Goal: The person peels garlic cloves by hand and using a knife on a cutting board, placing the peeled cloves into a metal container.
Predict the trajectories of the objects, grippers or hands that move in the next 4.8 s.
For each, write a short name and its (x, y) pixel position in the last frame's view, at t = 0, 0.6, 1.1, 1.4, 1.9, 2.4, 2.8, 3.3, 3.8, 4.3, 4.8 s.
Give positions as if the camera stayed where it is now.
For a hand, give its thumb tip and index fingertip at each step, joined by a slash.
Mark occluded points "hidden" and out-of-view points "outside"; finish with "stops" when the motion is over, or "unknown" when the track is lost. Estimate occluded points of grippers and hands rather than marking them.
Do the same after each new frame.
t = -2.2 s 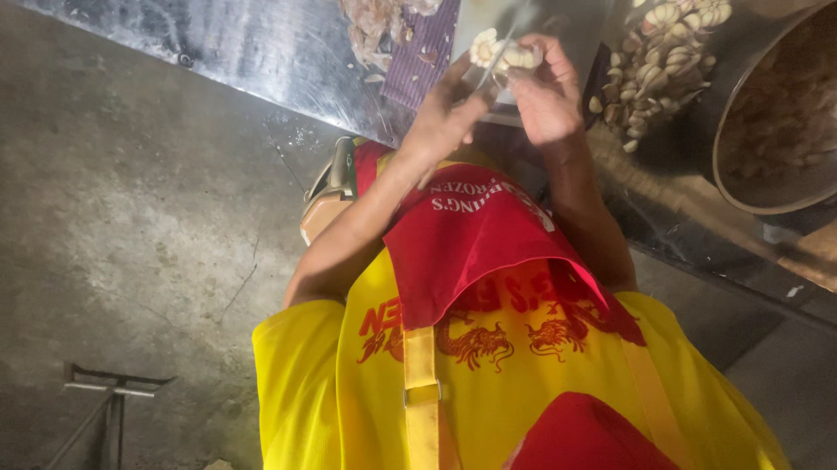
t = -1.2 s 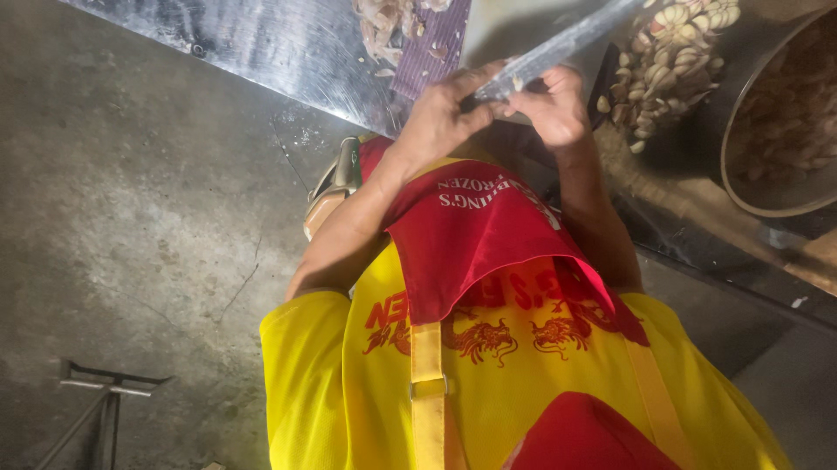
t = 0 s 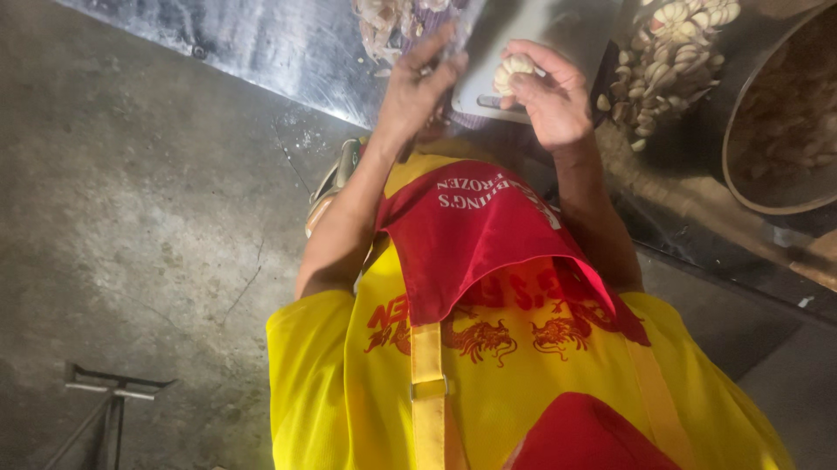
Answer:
large kitchen knife: (460, 37) (477, 38) (547, 60) (477, 78) (540, 55) (553, 53) (465, 25) (465, 22) (519, 46) (555, 59) (486, 37)
left hand: (468, 68)/(460, 33) (471, 78)/(467, 40) (496, 118)/(499, 61) (474, 84)/(485, 56) (499, 112)/(498, 55) (505, 112)/(504, 51) (465, 70)/(460, 32) (469, 62)/(460, 19) (491, 93)/(489, 48) (497, 120)/(501, 57) (476, 80)/(470, 36)
right hand: (515, 80)/(510, 48) (515, 80)/(514, 46) (516, 82)/(512, 52) (515, 77)/(513, 48) (517, 78)/(517, 50) (520, 79)/(519, 49) (513, 80)/(510, 49) (512, 80)/(508, 47) (524, 71)/(526, 39) (510, 86)/(505, 56) (511, 78)/(508, 52)

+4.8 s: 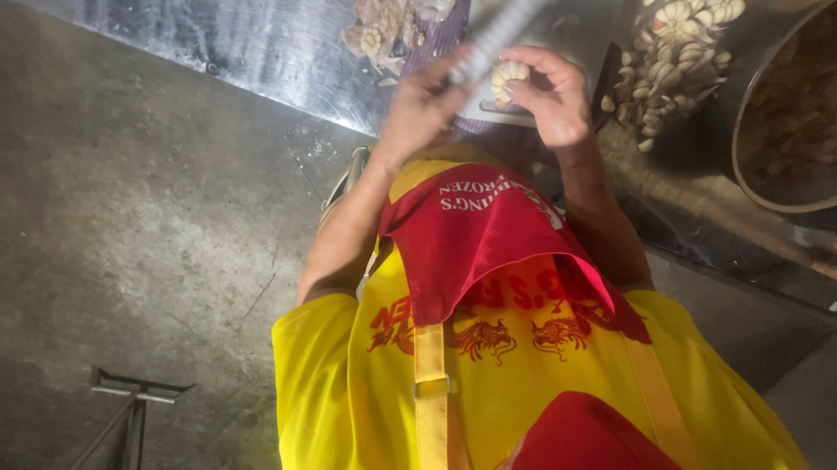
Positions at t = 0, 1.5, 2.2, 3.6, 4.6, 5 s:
large kitchen knife: (487, 47) (543, 63) (544, 64) (501, 50) (533, 64) (410, 48)
left hand: (478, 88)/(471, 47) (499, 118)/(504, 61) (496, 121)/(498, 65) (473, 96)/(472, 57) (494, 120)/(496, 67) (428, 62)/(425, 37)
right hand: (513, 86)/(509, 60) (517, 88)/(507, 59) (507, 87)/(504, 57) (511, 90)/(505, 61) (515, 88)/(517, 55) (525, 82)/(529, 56)

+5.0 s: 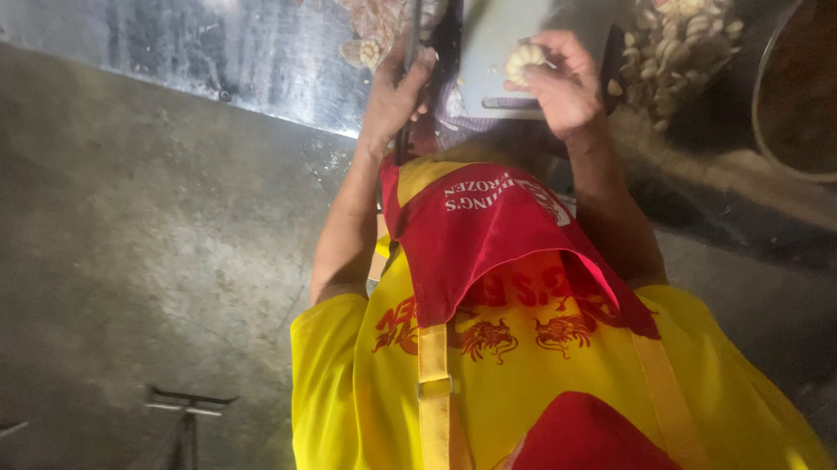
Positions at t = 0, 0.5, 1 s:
large kitchen knife: (412, 50) (422, 27) outside
garlic bulb: (526, 64) (575, 73) hidden
left hand: (431, 61)/(426, 35) (429, 92)/(434, 55) (373, 10)/outside
right hand: (533, 69)/(533, 41) (561, 78)/(574, 65) (622, 73)/(623, 70)

